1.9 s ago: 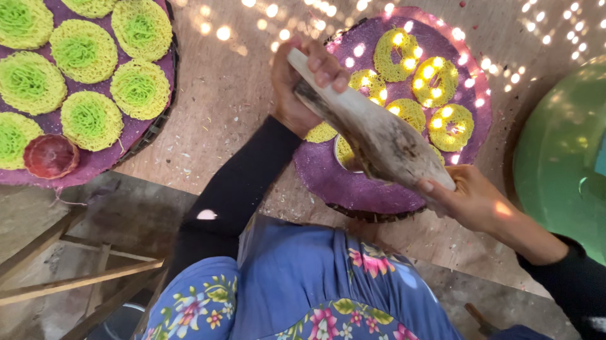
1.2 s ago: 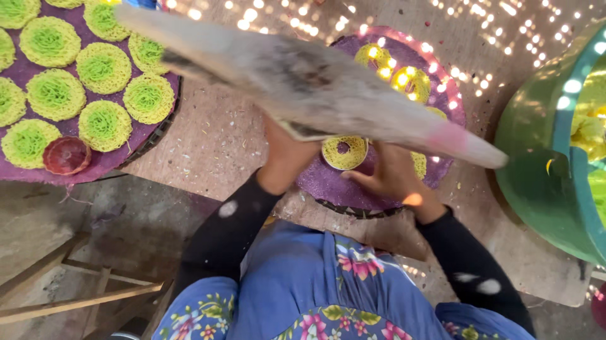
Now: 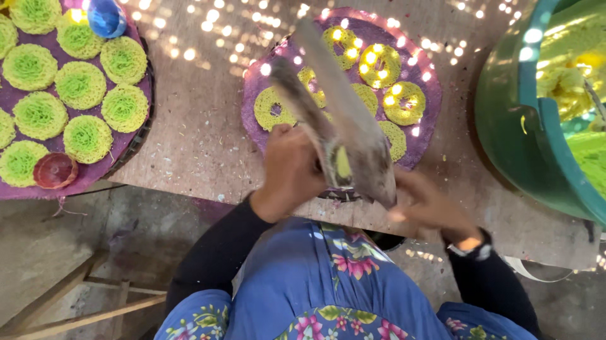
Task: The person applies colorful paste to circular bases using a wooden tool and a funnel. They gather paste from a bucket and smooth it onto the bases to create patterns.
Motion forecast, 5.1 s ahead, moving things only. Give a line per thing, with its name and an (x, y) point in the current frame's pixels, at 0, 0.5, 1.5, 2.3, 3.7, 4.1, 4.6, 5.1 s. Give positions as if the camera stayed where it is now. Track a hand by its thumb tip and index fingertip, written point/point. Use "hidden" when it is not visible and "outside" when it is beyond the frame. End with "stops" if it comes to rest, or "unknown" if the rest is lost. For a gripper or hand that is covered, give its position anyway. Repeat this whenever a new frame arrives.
wooden dough press: (348, 137) (456, 136) (345, 135) (336, 135) (363, 116) (296, 112) (173, 152) (166, 151)
white ring mold: (340, 165) (330, 154) (330, 154) (330, 154) (330, 154) (330, 154) (323, 149) (286, 92)
left hand: (344, 170)/(331, 148) (314, 202)/(320, 190) (190, 45)/(247, 81) (226, 71)/(249, 99) (209, 63)/(274, 35) (323, 138)/(312, 115) (186, 158)/(177, 135) (214, 152)/(173, 134)
right hand: (385, 208)/(372, 172) (406, 210)/(408, 194) (410, 169)/(401, 181) (391, 161)/(415, 181) (404, 160)/(420, 159) (392, 144)/(383, 126) (313, 170)/(337, 116) (282, 126)/(297, 58)

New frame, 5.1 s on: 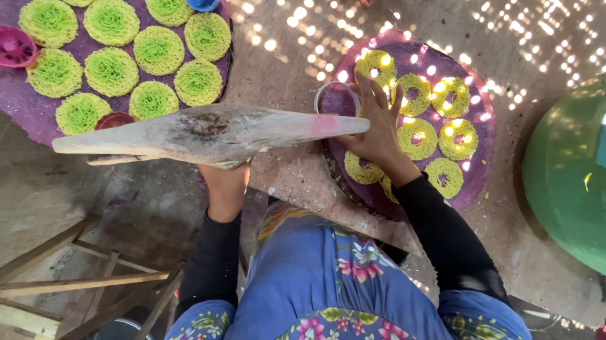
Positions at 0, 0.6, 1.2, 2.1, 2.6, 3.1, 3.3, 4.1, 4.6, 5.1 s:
wooden dough press: (213, 134) (201, 131) (223, 121) (139, 164) (239, 166) (467, 212) (488, 214) (512, 193) (447, 91) (405, 68)
white ring mold: (337, 102) (334, 105) (334, 105) (399, 65) (474, 33) stops
left hand: (258, 145)/(224, 120) (245, 144)/(218, 117) (269, 134)/(248, 119) (197, 155)/(156, 142) (284, 149)/(271, 132) (453, 185)/(458, 173) (477, 189)/(475, 178) (530, 274)/(563, 256) (399, 147)/(441, 124) (357, 108)/(389, 97)
right hand: (327, 134)/(361, 72) (405, 128)/(428, 96) (466, 177)/(472, 178) (389, 73)/(382, 64) (449, 65)/(456, 48) outside (558, 139)/(600, 117) outside outside outside

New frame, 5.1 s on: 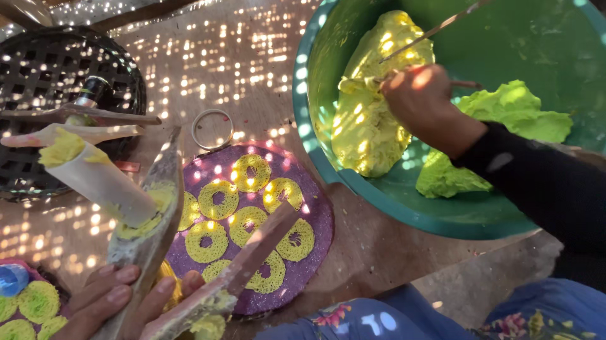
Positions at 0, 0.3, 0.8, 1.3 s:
wooden dough press: (156, 236) (153, 240) (185, 254) (214, 235)
wooden-handled spatula: (421, 83) (412, 86) (427, 146) (348, 283)
left hand: (145, 298)/(153, 273) (166, 280)/(160, 264) (235, 259)/(212, 243) (259, 216)/(240, 225)
right hand: (401, 87)/(404, 89) (393, 97)/(395, 97) (459, 152)/(452, 144) (347, 265)/(315, 243)

